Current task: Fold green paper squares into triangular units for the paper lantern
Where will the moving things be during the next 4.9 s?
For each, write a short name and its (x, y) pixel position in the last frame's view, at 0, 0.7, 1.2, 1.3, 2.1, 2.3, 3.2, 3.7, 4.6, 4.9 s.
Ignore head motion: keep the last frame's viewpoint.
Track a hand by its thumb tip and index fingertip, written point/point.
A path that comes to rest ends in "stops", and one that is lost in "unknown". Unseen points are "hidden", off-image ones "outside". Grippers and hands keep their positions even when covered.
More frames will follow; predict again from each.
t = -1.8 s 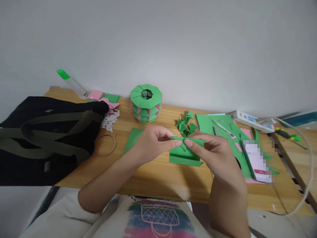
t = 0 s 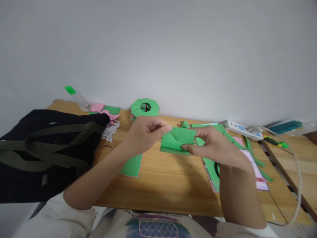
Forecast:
creased green paper sheet: (177, 141) (169, 151) (171, 158) (171, 159) (170, 157) stops
right hand: (181, 145)/(190, 149) (180, 158)/(174, 156) (178, 164)/(174, 161) (178, 164)/(174, 161) (177, 161)/(176, 163) (177, 160)/(176, 162) (176, 171)/(175, 165) (163, 188)/(165, 164) (163, 187)/(165, 165) (164, 185)/(167, 164)

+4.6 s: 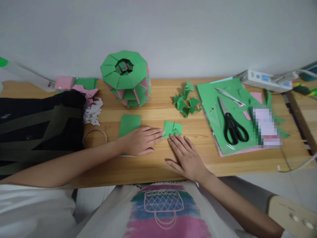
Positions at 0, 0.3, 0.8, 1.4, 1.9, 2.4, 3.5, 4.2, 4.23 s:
creased green paper sheet: (172, 129) (172, 129) (172, 129) (172, 129) (172, 129) (172, 128) (165, 129) (169, 130) (169, 130)
left hand: (155, 150)/(163, 140) (155, 150)/(162, 140) (157, 153)/(163, 140) (160, 155)/(166, 139) (158, 151)/(163, 140) (157, 150)/(163, 140) (157, 137)/(159, 129) (158, 136)/(161, 132) (158, 136)/(161, 131)
right hand: (167, 161)/(167, 139) (168, 159)/(169, 138) (168, 158)/(171, 136) (166, 157)/(166, 138) (169, 153)/(169, 137) (181, 147)/(183, 133) (174, 137)/(169, 132) (177, 130)/(172, 131) (177, 130)/(172, 131)

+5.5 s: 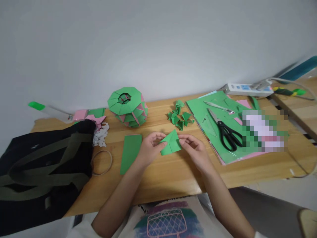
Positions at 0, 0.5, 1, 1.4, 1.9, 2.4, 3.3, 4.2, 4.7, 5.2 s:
creased green paper sheet: (171, 143) (172, 153) (171, 156) (173, 157) (173, 158) (173, 156) stops
left hand: (168, 143)/(164, 139) (171, 145)/(167, 140) (165, 151)/(168, 145) (161, 173)/(168, 159) (156, 169)/(166, 164) (157, 174)/(167, 164) (157, 176)/(167, 164) (159, 181)/(167, 162) (160, 183)/(166, 162) (162, 187)/(167, 162)
right hand: (180, 140)/(176, 139) (184, 146)/(177, 136) (179, 161)/(175, 159) (179, 167)/(175, 164) (180, 167)/(175, 164) (177, 165)/(170, 163) (176, 155)/(179, 158) (176, 154)/(179, 158) (175, 153)/(179, 157) (176, 174)/(173, 160)

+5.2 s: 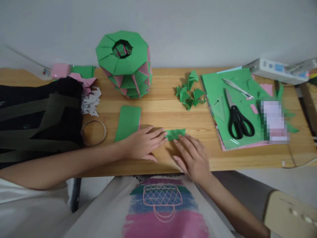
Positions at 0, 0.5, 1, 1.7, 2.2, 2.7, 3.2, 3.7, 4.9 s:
left hand: (158, 163)/(166, 140) (157, 162)/(166, 141) (153, 158)/(164, 142) (156, 157)/(161, 142) (156, 156)/(162, 142) (165, 134)/(172, 133) (168, 125)/(172, 127) (171, 121)/(175, 124) (166, 127)/(166, 119)
right hand: (175, 154)/(174, 140) (167, 162)/(168, 142) (166, 160)/(168, 142) (170, 156)/(171, 141) (183, 150)/(185, 139) (180, 138)/(177, 137) (176, 146)/(177, 143) (187, 133)/(190, 127) (193, 137)/(195, 135)

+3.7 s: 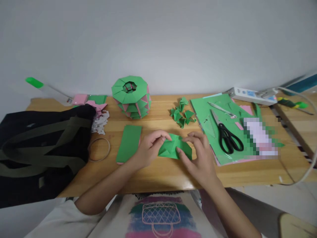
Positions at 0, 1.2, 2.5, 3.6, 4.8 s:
creased green paper sheet: (174, 147) (171, 148) (176, 119) (169, 115) (172, 105)
left hand: (166, 136)/(169, 139) (161, 141)/(162, 135) (159, 121)/(162, 116) (146, 119)/(166, 101) (163, 102)/(178, 82)
right hand: (180, 147)/(182, 142) (185, 150)/(186, 148) (182, 120)/(186, 113) (178, 116)/(168, 104) (178, 107)/(165, 97)

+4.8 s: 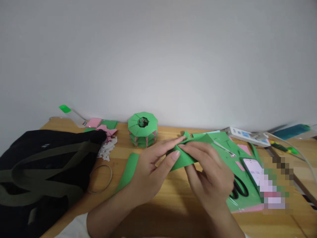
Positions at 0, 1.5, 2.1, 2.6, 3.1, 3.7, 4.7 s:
creased green paper sheet: (184, 155) (186, 156) (185, 159) (185, 160) (186, 163) stops
left hand: (177, 152)/(189, 139) (174, 142)/(175, 142) (175, 145)/(178, 144) (177, 147)/(178, 152) (177, 148)/(180, 153) (177, 149)/(183, 154) (179, 149)/(181, 157)
right hand: (188, 155)/(179, 149) (197, 146)/(194, 138) (187, 150)/(184, 145) (184, 149)/(182, 146) (184, 152)/(183, 148) (185, 150)/(184, 150) (188, 151)/(186, 151)

